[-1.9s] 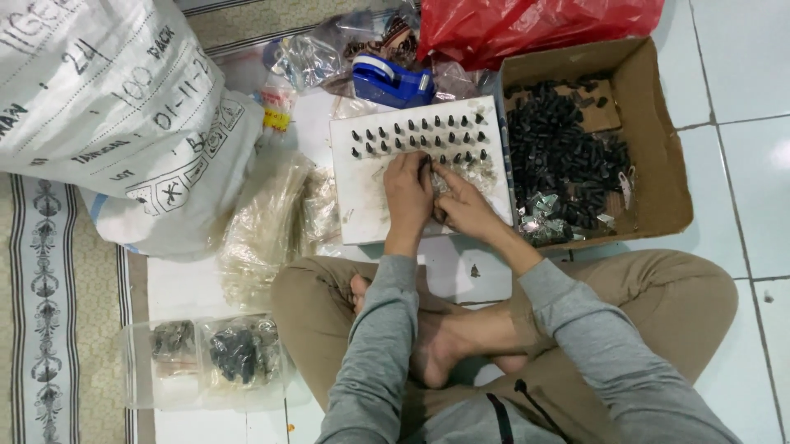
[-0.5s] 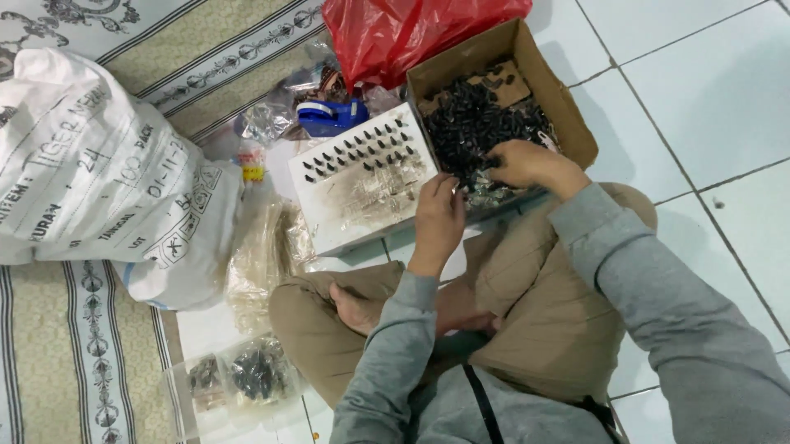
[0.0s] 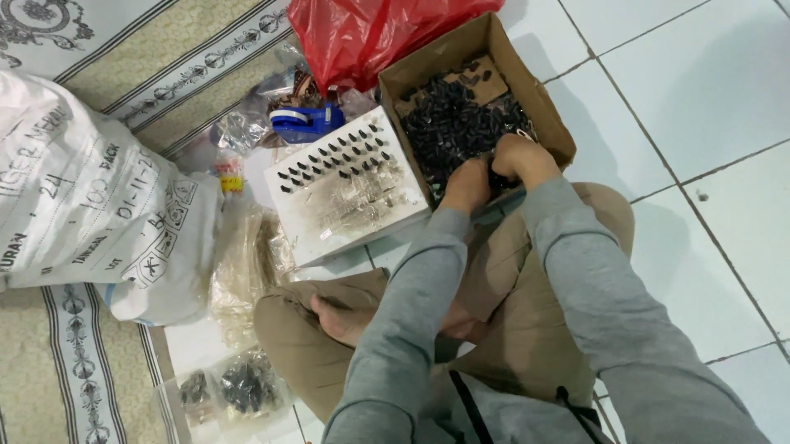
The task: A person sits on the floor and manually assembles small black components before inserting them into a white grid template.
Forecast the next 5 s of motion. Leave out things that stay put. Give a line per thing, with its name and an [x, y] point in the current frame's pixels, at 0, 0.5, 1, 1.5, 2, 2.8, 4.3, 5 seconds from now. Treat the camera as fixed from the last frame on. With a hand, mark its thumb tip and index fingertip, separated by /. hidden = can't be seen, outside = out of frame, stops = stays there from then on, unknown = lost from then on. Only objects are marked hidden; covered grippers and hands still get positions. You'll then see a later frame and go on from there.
small black component: hidden hidden hidden hidden [372, 183] [343, 205] [335, 205] [341, 204]
left hand: [478, 181]/[484, 168] [475, 171]/[477, 165] [471, 161]/[477, 159] [469, 174]/[472, 173] [377, 186]/[383, 180] [344, 206]/[349, 201] stops
right hand: [497, 164]/[508, 171] [487, 160]/[491, 164] [478, 157]/[483, 162] [484, 161]/[492, 164] [416, 161]/[411, 156] [367, 193]/[365, 197] [353, 202]/[352, 203] [357, 201]/[356, 200]

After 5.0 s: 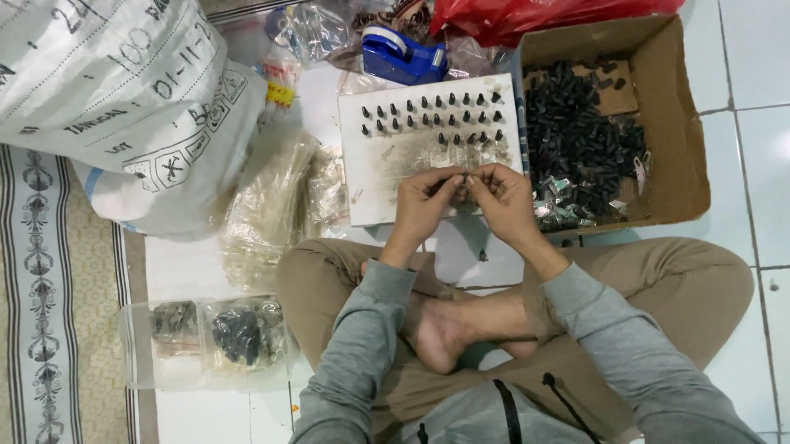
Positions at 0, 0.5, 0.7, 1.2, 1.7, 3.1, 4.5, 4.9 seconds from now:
small black component: [465, 178] [467, 169] [434, 161] [424, 141] [424, 141] [432, 142] stops
left hand: [459, 176]/[463, 168] [457, 180]/[461, 168] [434, 169]/[434, 156] [424, 149]/[424, 135] [423, 147]/[423, 134] [566, 211]/[574, 202] [594, 168]/[594, 161] [572, 181]/[576, 178]
right hand: [469, 177]/[467, 175] [469, 176]/[466, 171] [452, 182]/[441, 166] [437, 185]/[429, 146] [436, 188]/[426, 146] [629, 185]/[637, 176] [594, 167]/[594, 175] [587, 170]/[592, 177]

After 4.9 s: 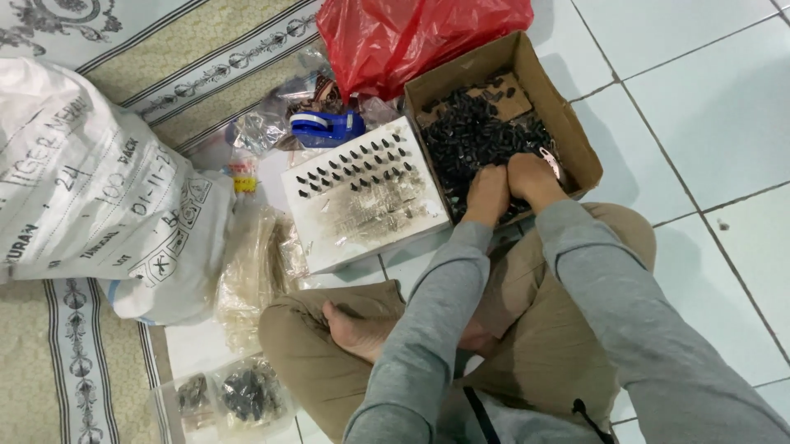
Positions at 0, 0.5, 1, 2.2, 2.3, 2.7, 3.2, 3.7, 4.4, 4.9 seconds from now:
small black component: hidden [435, 182] [375, 203] [385, 205] [386, 206] [383, 202] [387, 203] [341, 198] [345, 192] [348, 191]
left hand: [496, 184]/[499, 181] [431, 186]/[436, 184] [361, 207]/[367, 200] [375, 209]/[377, 200] [374, 209]/[377, 201] [365, 206]/[366, 195] [372, 216]/[373, 205] [332, 205]/[329, 195] [337, 201]/[334, 191] [338, 206]/[330, 197]
right hand: [510, 171]/[522, 175] [479, 161]/[479, 157] [386, 200]/[383, 197] [383, 209]/[380, 209] [384, 210]/[381, 208] [380, 200]/[377, 198] [381, 207]/[381, 205] [356, 229]/[342, 202] [352, 234]/[337, 197] [354, 232]/[345, 203]

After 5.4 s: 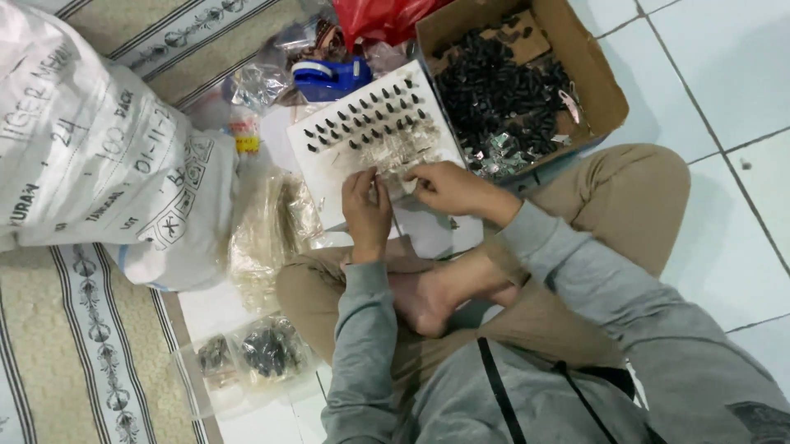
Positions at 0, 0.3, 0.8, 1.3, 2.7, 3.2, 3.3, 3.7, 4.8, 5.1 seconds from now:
small black component: hidden hidden hidden hidden [468, 132] [408, 162] [410, 162] [414, 163] [416, 157] [412, 164]
left hand: [376, 179]/[376, 169] [474, 153]/[479, 141] [507, 134]/[508, 127] [515, 113]/[517, 114] [469, 129]/[471, 126] [397, 168]/[398, 160] [395, 169]/[397, 161] [400, 168]/[399, 161] [405, 165]/[404, 159] [402, 170]/[395, 164]
right hand: [417, 195]/[405, 186] [529, 117]/[527, 105] [528, 119]/[522, 118] [529, 106]/[529, 114] [495, 89]/[492, 88] [415, 154]/[411, 155] [416, 153]/[412, 153] [415, 157]/[411, 158] [413, 154]/[408, 151] [408, 162]/[406, 158]

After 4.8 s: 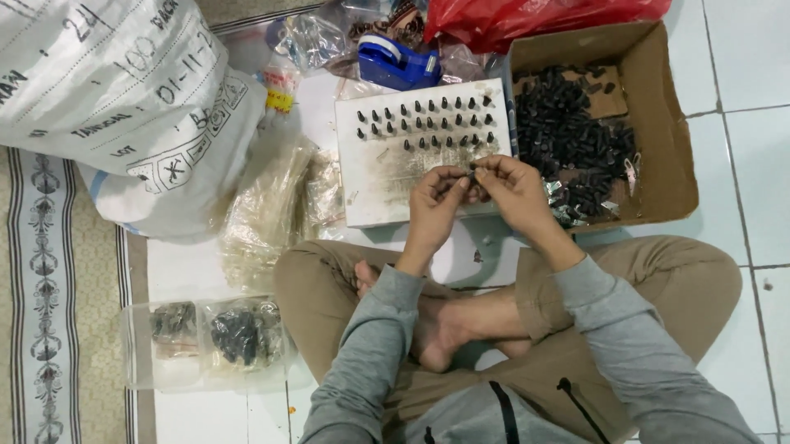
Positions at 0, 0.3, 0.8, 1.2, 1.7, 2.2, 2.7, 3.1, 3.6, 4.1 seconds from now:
small black component: [472, 171] [467, 178] [398, 161] [386, 147] [388, 147] [386, 147] [393, 147] stops
left hand: [465, 179]/[465, 172] [465, 185]/[461, 176] [393, 170]/[395, 160] [379, 158]/[381, 147] [380, 156]/[382, 144] [384, 159]/[380, 143] [388, 188]/[384, 175] [448, 216]/[447, 202] [564, 203]/[565, 199] [544, 181]/[547, 183]
right hand: [479, 171]/[473, 165] [471, 177]/[469, 171] [415, 187]/[405, 169] [394, 189]/[387, 156] [395, 189]/[391, 153] [396, 189]/[391, 155] [410, 210]/[403, 184] [514, 230]/[506, 210] [564, 199]/[570, 178] [574, 197]/[577, 189]

